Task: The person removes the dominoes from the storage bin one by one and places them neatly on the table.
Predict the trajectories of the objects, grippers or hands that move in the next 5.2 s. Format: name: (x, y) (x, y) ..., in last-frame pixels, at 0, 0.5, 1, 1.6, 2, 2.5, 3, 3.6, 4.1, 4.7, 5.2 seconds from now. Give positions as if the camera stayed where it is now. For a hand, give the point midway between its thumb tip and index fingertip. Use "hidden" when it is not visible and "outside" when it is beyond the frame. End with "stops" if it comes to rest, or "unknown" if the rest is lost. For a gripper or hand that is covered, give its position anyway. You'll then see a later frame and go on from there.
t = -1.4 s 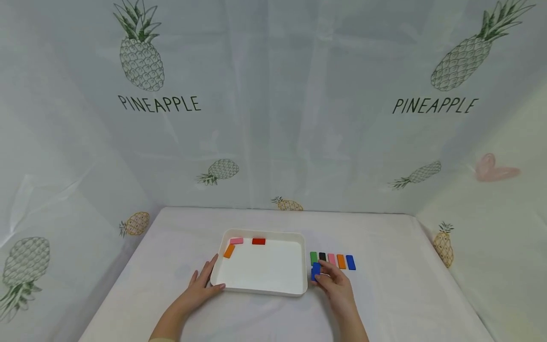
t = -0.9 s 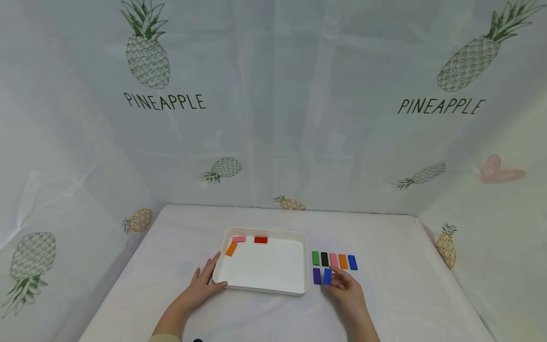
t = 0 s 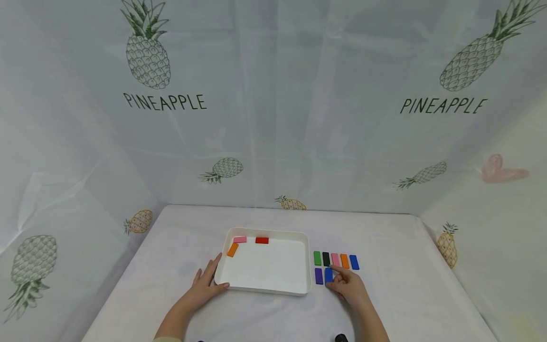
right hand: (331, 279) (331, 280) (331, 281) (331, 280) (328, 277) (302, 262) (277, 260) (254, 250) (243, 246) (236, 254) (234, 256)

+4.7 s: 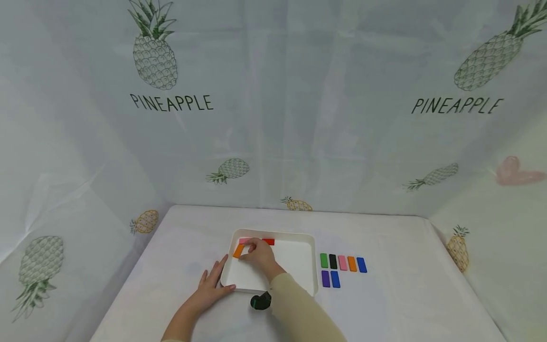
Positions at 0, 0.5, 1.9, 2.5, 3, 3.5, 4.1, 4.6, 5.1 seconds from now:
orange domino: (238, 251) (239, 250) (254, 269) (274, 263) (292, 266) (316, 268) (341, 274) (349, 278) (347, 280)
right hand: (242, 255) (240, 257) (257, 263) (276, 262) (293, 269) (317, 274) (344, 278) (352, 281) (353, 283)

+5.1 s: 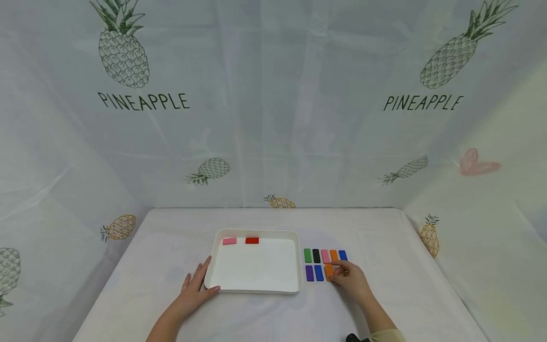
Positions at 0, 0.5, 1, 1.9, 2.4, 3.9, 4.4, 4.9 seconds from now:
red domino: (252, 240) (252, 240) (252, 240) (252, 240) (252, 240) (252, 241) (250, 243) (251, 252)
right hand: (334, 276) (334, 277) (333, 277) (328, 273) (291, 260) (247, 250) (246, 254) (250, 260)

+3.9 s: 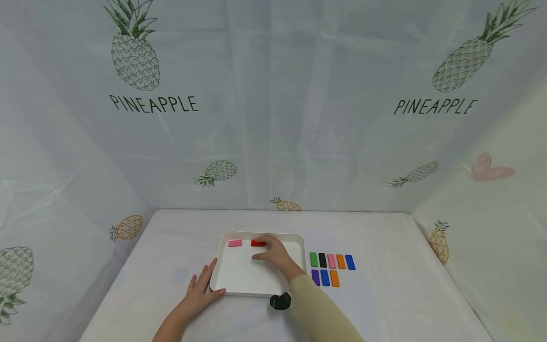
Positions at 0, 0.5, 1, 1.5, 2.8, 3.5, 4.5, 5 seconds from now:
red domino: (258, 243) (256, 245) (257, 255) (257, 259) (256, 260) (261, 264) (291, 274) (310, 280)
right hand: (253, 253) (252, 256) (256, 262) (258, 266) (256, 267) (262, 270) (290, 279) (311, 286)

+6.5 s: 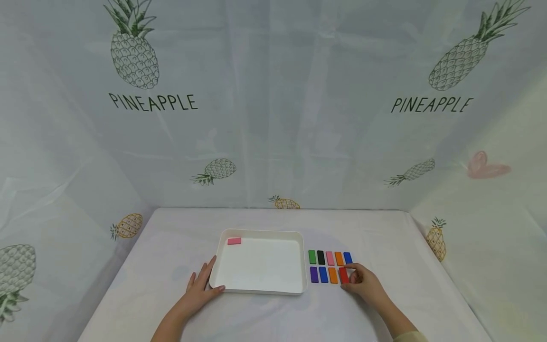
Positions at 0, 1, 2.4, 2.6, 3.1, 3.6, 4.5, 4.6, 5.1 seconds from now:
right hand: (346, 281) (346, 281) (308, 275) (298, 273) (274, 266) (257, 258) (242, 255) (242, 253) (240, 250)

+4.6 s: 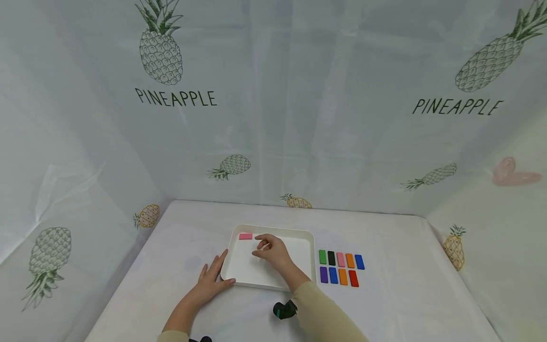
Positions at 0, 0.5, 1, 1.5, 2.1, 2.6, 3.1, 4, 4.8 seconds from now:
pink domino: (245, 236) (245, 236) (245, 236) (246, 237) (242, 241) (241, 251) (241, 254) (252, 269) (270, 265)
right hand: (254, 249) (253, 246) (252, 245) (249, 246) (247, 249) (244, 255) (243, 259) (254, 274) (270, 268)

